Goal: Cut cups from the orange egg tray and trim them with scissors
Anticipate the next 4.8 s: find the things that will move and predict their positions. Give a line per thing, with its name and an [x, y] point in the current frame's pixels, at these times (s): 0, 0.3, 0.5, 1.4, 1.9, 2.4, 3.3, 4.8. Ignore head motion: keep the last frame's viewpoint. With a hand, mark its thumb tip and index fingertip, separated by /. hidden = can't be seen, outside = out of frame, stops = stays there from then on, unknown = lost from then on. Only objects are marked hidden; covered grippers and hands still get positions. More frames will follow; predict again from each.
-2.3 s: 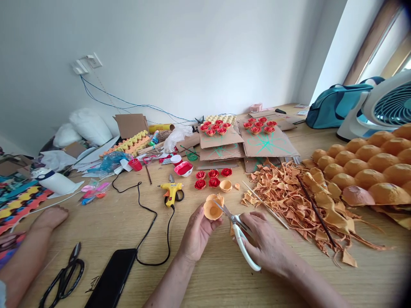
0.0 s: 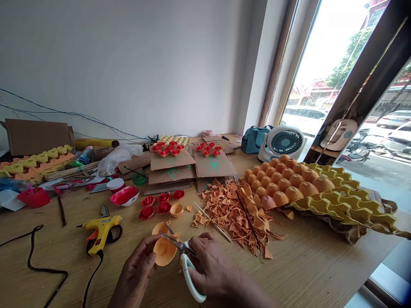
white-handled scissors: [184, 252] [185, 251] [184, 254] [185, 252] [184, 254] [193, 240] [203, 252] [222, 250]
orange egg-tray cup: [164, 251] [165, 250] [161, 251] [164, 248] [160, 247] [128, 236] [140, 239] [145, 241]
left hand: [157, 250]/[160, 238] [155, 251]/[162, 238] [152, 247]/[162, 238] [159, 255]/[162, 239] [153, 251]/[160, 239] [121, 239]/[125, 230] [141, 242]/[140, 237] [154, 242]/[150, 227]
right hand: [184, 268]/[192, 263] [185, 265]/[193, 267] [184, 265]/[195, 270] [184, 263]/[194, 267] [183, 264]/[195, 272] [194, 251]/[204, 257] [207, 258]/[217, 261] [224, 255]/[234, 257]

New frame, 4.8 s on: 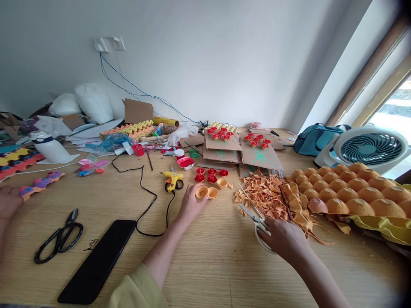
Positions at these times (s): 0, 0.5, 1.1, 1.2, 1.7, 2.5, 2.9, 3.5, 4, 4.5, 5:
white-handled scissors: [258, 222] [253, 212] [246, 211] [246, 212] [247, 211] [239, 213] [237, 199] [226, 205] [228, 201] [235, 198] [242, 201]
orange egg-tray cup: [201, 192] [206, 193] [211, 195] [209, 196] [204, 196] [194, 188] [193, 188] [203, 194] [203, 198] [203, 195] [204, 193]
orange egg-tray cup: [213, 193] [214, 192] [212, 196] [210, 198] [205, 198] [194, 191] [192, 191] [202, 196] [204, 200] [204, 197] [205, 195]
left hand: [206, 196]/[205, 185] [216, 196]/[215, 187] [213, 199]/[211, 188] [210, 201]/[209, 189] [208, 201]/[203, 189] [198, 191]/[193, 183] [196, 191]/[192, 182] [204, 199]/[203, 186] [205, 202]/[203, 192] [205, 200]/[204, 191] [208, 198]/[206, 188]
right hand: [259, 226]/[267, 232] [255, 220]/[262, 225] [247, 223]/[253, 222] [247, 222]/[252, 222] [248, 220]/[251, 216] [245, 218]/[252, 219] [241, 202]/[248, 205] [230, 213]/[237, 216] [229, 209]/[233, 213] [235, 204]/[236, 210] [239, 210]/[243, 209]

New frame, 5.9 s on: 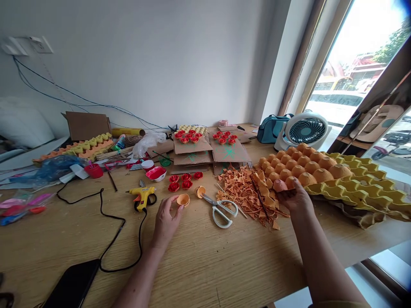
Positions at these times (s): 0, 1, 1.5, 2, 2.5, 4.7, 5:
orange egg tray: [302, 168] [295, 143] [247, 150] [238, 162] [241, 169] [251, 186] [251, 186]
pink-tinted orange egg-tray cup: [279, 185] [269, 174] [238, 189] [209, 197] [205, 198] [216, 205] [216, 205]
left hand: [180, 205]/[179, 198] [185, 203]/[186, 198] [225, 195]/[222, 186] [216, 195]/[209, 189] [211, 197]/[204, 189] [228, 207]/[220, 199] [231, 209]/[221, 200]
right hand: [293, 179]/[289, 182] [291, 172]/[290, 163] [256, 182]/[249, 173] [231, 203]/[227, 193] [267, 180]/[258, 174] [282, 179]/[273, 177] [283, 179]/[273, 177]

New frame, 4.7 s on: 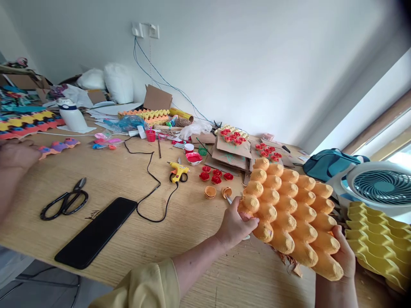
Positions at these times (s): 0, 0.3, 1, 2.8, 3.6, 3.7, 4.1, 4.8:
orange egg tray: [290, 212] [291, 212] [294, 213] [297, 210] [319, 216] [320, 216] [354, 216] [359, 226]
pink-tinted orange egg-tray cup: [244, 211] [245, 211] [249, 215] hidden [264, 216] [260, 213] [231, 206] [230, 212]
left hand: [257, 220]/[251, 208] [261, 223]/[253, 209] [266, 229]/[264, 209] unknown
right hand: [333, 224]/[318, 216] [334, 225]/[319, 217] [334, 225]/[318, 217] [344, 226]/[320, 215] [360, 234]/[342, 221] [363, 235]/[347, 222] [384, 241]/[372, 228] [364, 236]/[355, 226]

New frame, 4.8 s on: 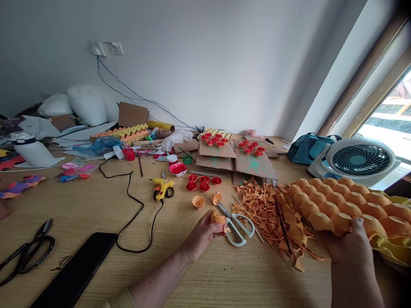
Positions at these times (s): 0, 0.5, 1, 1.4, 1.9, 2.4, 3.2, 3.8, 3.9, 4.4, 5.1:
white-handled scissors: [233, 220] [233, 220] [229, 216] [234, 210] [236, 209] stops
orange egg tray: [344, 205] [321, 205] stops
pink-tinted orange egg-tray cup: [218, 222] [217, 221] [220, 222] [220, 220] [227, 226] [228, 231] [224, 221] [229, 227] [229, 228] [227, 228] [221, 220]
left hand: [223, 224]/[220, 222] [219, 221]/[221, 221] [228, 233]/[223, 218] [227, 229]/[221, 217] [228, 229]/[232, 215] [222, 220]/[229, 222] [220, 218]/[226, 214] [230, 236]/[227, 217] [231, 238]/[228, 216] [229, 238]/[227, 217] [225, 228]/[220, 213]
right hand: [350, 214]/[341, 206] [329, 241]/[327, 239] [235, 227]/[238, 227] [237, 223]/[240, 223] [229, 225]/[230, 221] [228, 223]/[231, 217] [228, 223]/[231, 216] [230, 223]/[234, 219] [231, 223]/[236, 222] [230, 223]/[233, 214] [232, 220]/[231, 215]

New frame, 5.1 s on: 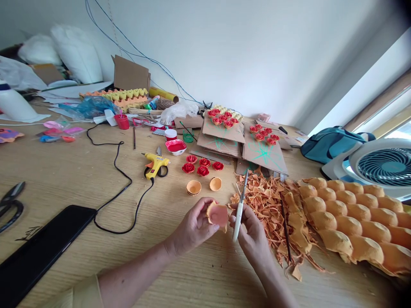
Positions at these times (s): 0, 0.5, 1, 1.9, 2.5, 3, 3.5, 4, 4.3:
white-handled scissors: [241, 206] [235, 212] [227, 217] stops
pink-tinted orange egg-tray cup: [218, 215] [209, 203] [208, 204] [210, 208] [207, 208] [210, 207] stops
left hand: [221, 226]/[217, 205] [215, 212]/[212, 193] [214, 214]/[209, 194] [213, 219]/[214, 198] [211, 220]/[214, 199] [213, 216]/[209, 197] [215, 219]/[213, 202] [214, 217]/[213, 199] [213, 215]/[212, 197]
right hand: [230, 217]/[230, 209] [230, 223]/[234, 226] [227, 231]/[232, 229] [227, 229]/[230, 218] [228, 232]/[235, 232] [231, 230]/[236, 233] [230, 227]/[234, 228] [229, 228]/[235, 232] [228, 229]/[236, 235]

